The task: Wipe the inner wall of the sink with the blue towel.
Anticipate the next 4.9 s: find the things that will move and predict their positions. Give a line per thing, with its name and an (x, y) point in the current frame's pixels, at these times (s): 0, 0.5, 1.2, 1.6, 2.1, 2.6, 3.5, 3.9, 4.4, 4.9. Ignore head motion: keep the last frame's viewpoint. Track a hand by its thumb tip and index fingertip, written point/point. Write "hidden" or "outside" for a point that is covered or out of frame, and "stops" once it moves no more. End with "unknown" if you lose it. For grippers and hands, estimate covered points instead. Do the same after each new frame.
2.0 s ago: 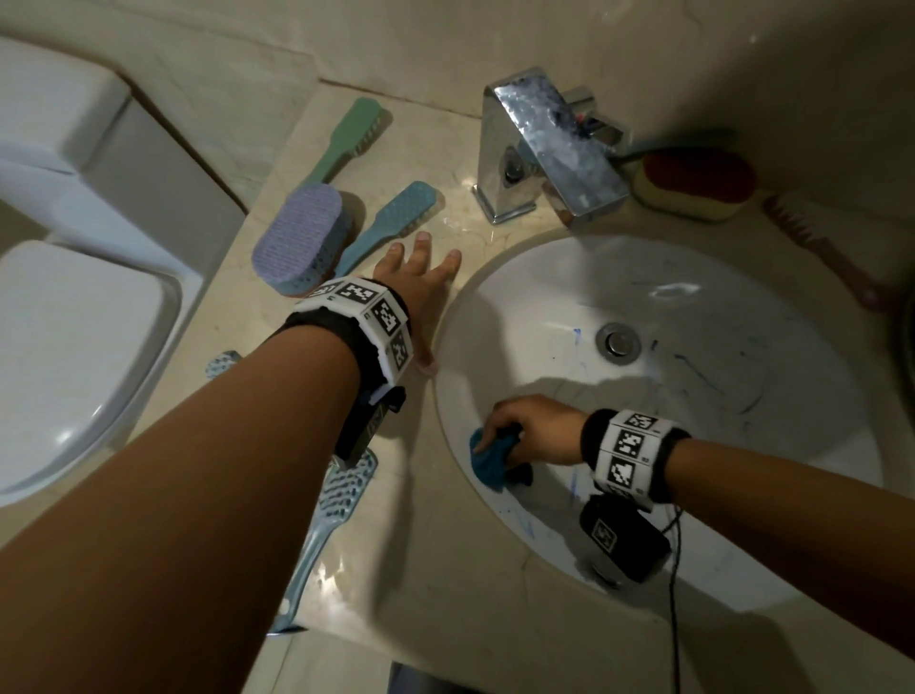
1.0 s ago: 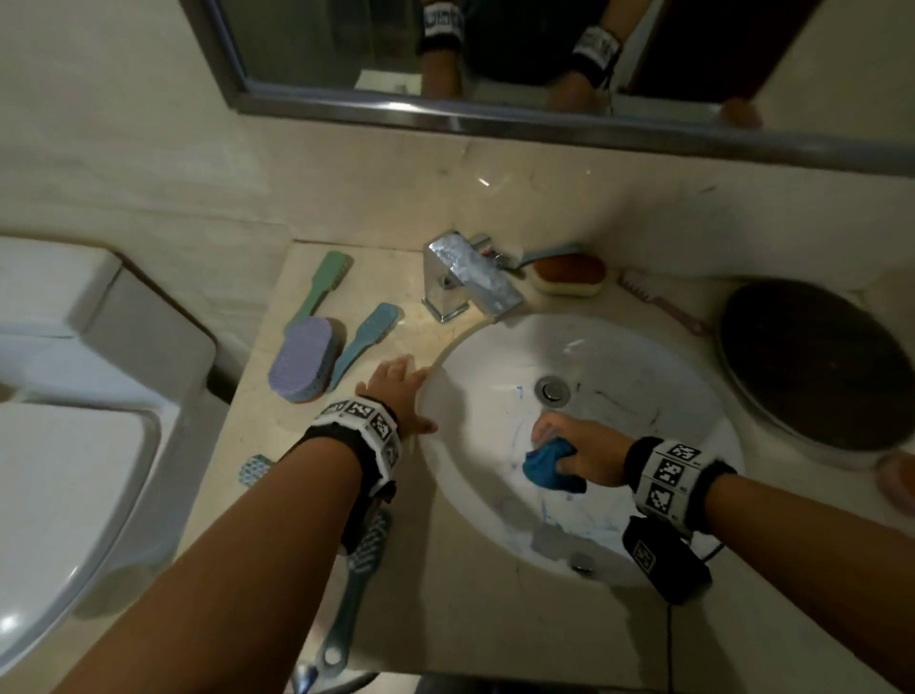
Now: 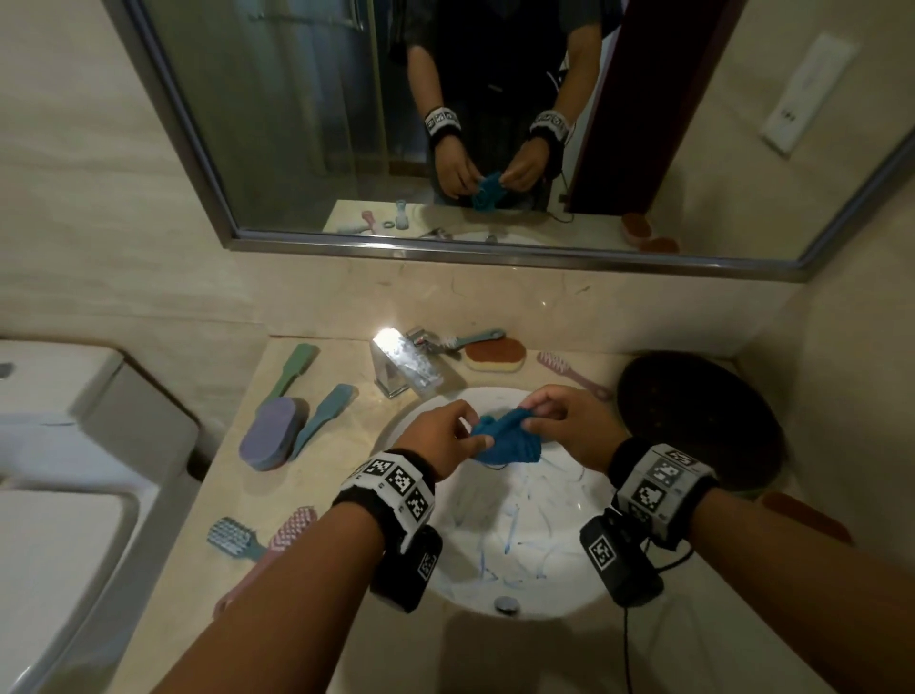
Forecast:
blue towel: (506, 436) (487, 429) (480, 427) (498, 432) (493, 444) (484, 449) (481, 457) (511, 445) (525, 465) (598, 526)
left hand: (493, 437)/(478, 425) (491, 425)/(476, 416) (442, 403)/(448, 400) (485, 434)/(450, 360) (466, 439)/(469, 416) (453, 429)/(447, 433) (478, 454)/(487, 430) (504, 441)/(511, 424) (520, 455)/(531, 442) (595, 509)/(602, 500)
right hand: (525, 427)/(520, 414) (496, 407)/(492, 397) (503, 389)/(505, 396) (498, 369)/(499, 372) (512, 433)/(502, 416) (491, 424)/(503, 411) (495, 450)/(500, 438) (523, 441)/(520, 425) (554, 467)/(557, 436) (643, 536)/(670, 497)

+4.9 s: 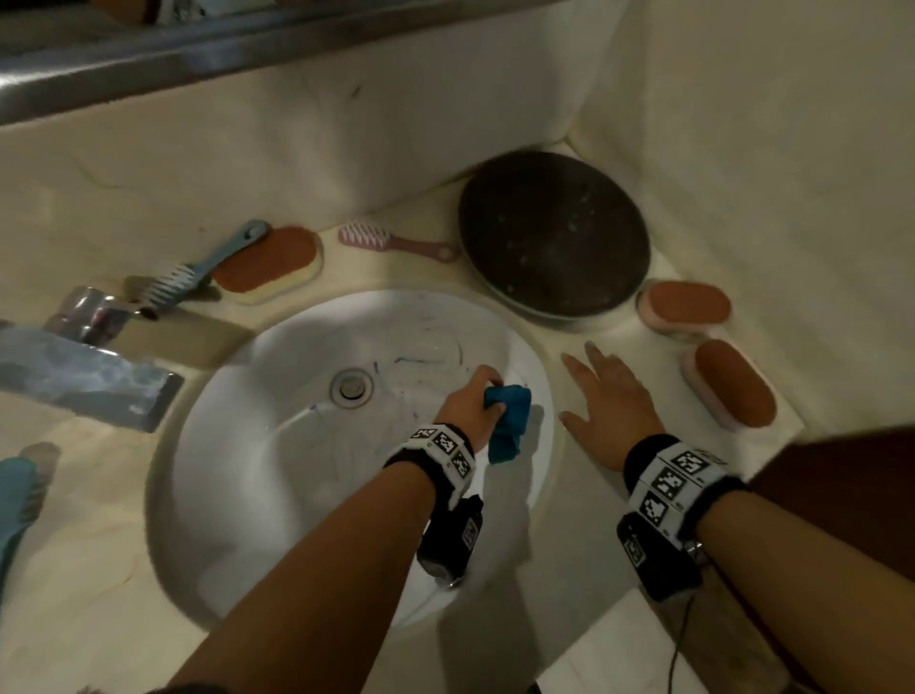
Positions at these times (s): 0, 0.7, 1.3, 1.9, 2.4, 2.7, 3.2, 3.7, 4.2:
blue towel: (508, 418) (520, 408) (525, 408) (525, 399) (526, 402) (526, 410) (529, 445) (522, 482) (515, 486)
left hand: (497, 402)/(499, 385) (527, 414)/(510, 408) (518, 401)/(522, 384) (524, 403)/(519, 371) (523, 409)/(523, 381) (522, 410)/(529, 383) (520, 440)/(537, 422) (525, 491)/(530, 468) (509, 489)/(528, 463)

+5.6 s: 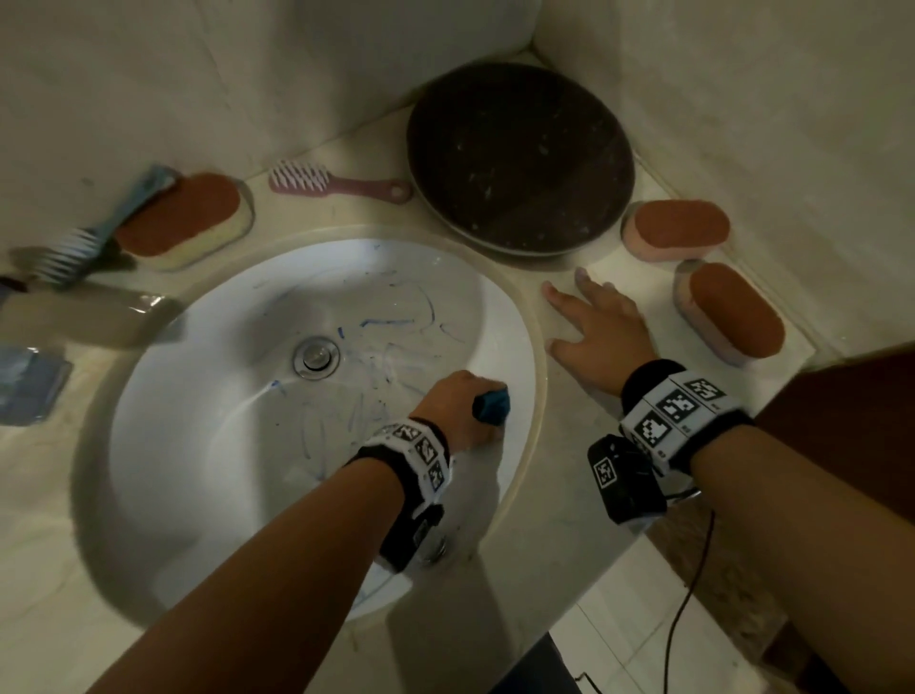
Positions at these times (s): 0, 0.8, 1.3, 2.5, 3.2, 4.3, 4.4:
blue towel: (492, 406) (466, 346) (479, 361) (500, 377) (441, 311) (459, 431) (449, 418)
left hand: (502, 425)/(500, 383) (484, 355)/(467, 334) (477, 375)/(480, 344) (499, 379)/(505, 362) (441, 312)/(430, 288) (457, 429)/(460, 411) (453, 423)/(450, 404)
right hand: (548, 339)/(547, 278) (542, 327)/(554, 263) (542, 327)/(554, 263) (545, 327)/(552, 263) (528, 330)/(550, 262) (532, 364)/(547, 285) (532, 364)/(546, 285)

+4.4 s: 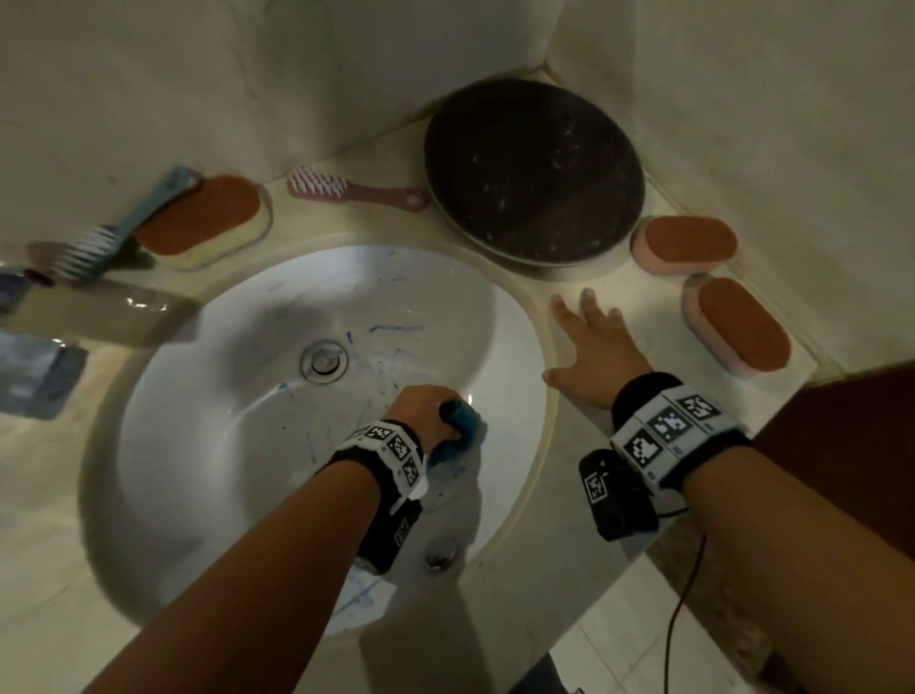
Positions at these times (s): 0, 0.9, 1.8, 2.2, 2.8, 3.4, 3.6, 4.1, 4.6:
blue towel: (457, 425) (473, 492) (481, 487) (482, 468) (432, 393) (385, 388) (397, 377) (394, 370) (397, 363)
left hand: (461, 430)/(459, 411) (470, 492)/(487, 473) (471, 498)/(496, 475) (475, 466)/(498, 452) (420, 388)/(431, 371) (375, 392)/(376, 377) (390, 374)/(393, 359) (385, 362)/(391, 353) (385, 359)/(389, 350)
right hand: (543, 372)/(558, 295) (545, 374)/(558, 293) (544, 374)/(558, 293) (542, 374)/(557, 293) (481, 376)/(454, 308) (437, 397)/(417, 336) (439, 392)/(417, 336) (440, 393)/(416, 338) (441, 399)/(415, 348)

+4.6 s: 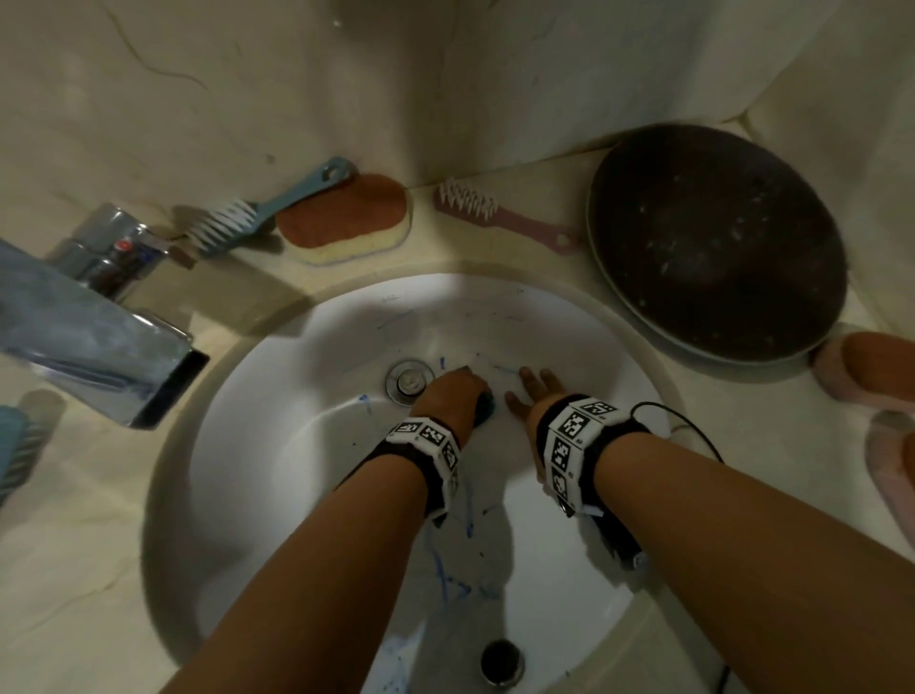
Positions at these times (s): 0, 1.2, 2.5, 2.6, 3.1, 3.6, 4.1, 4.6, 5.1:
blue towel: (485, 405) (456, 416) (450, 376) (447, 377) (441, 379) (440, 374) (439, 383) (444, 401) (468, 394)
left hand: (475, 399)/(479, 387) (400, 497)/(370, 393) (392, 507)/(376, 390) (392, 505)/(376, 390) (390, 471)/(378, 389) (390, 482)/(379, 388) (389, 479)/(378, 388) (392, 499)/(379, 388) (394, 479)/(380, 387)
right hand: (525, 462)/(507, 393) (465, 437)/(452, 407) (454, 389)/(448, 369) (458, 395)/(445, 360) (466, 392)/(446, 358) (448, 389)/(444, 347) (448, 394)/(437, 354) (456, 396)/(438, 377) (483, 403)/(469, 370)

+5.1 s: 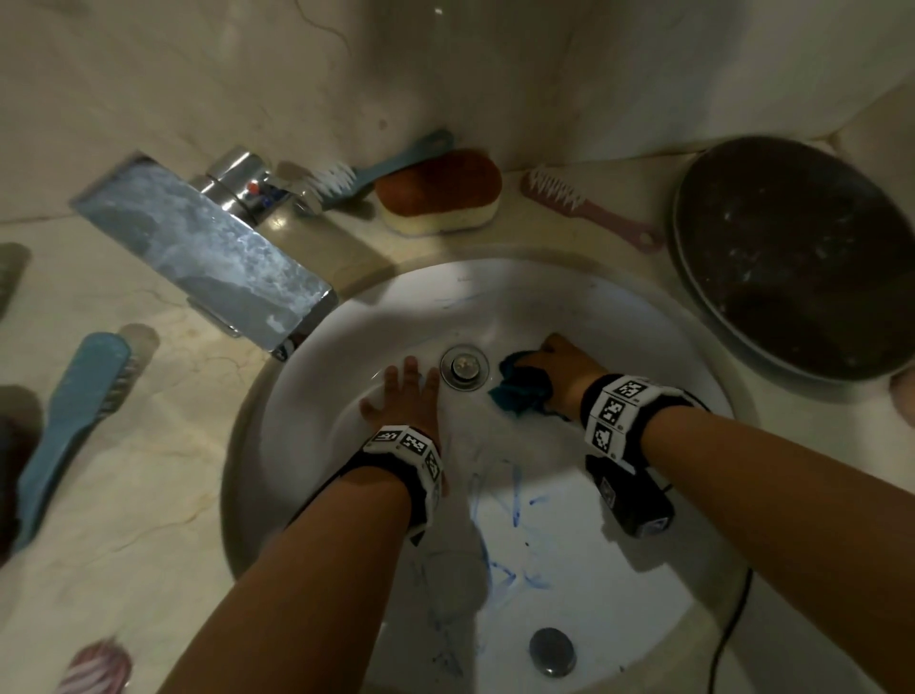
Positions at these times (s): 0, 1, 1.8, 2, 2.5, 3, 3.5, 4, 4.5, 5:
blue towel: (520, 385) (486, 403) (488, 320) (476, 316) (466, 321) (456, 312) (468, 307) (452, 311) (456, 309) (465, 305)
left hand: (443, 460)/(435, 367) (437, 439)/(436, 365) (440, 452)/(434, 366) (442, 445)/(435, 366) (443, 439)/(436, 365) (450, 416)/(434, 367) (454, 426)/(434, 366) (452, 420)/(433, 367) (457, 415)/(435, 366) (454, 425)/(435, 365)
right hand: (536, 395)/(522, 362) (488, 406)/(477, 385) (483, 299)/(495, 303) (464, 313)/(489, 291) (475, 323)/(474, 303) (445, 307)/(468, 291) (467, 285)/(484, 286) (451, 289)/(467, 291) (452, 286)/(468, 290) (464, 280)/(478, 288)

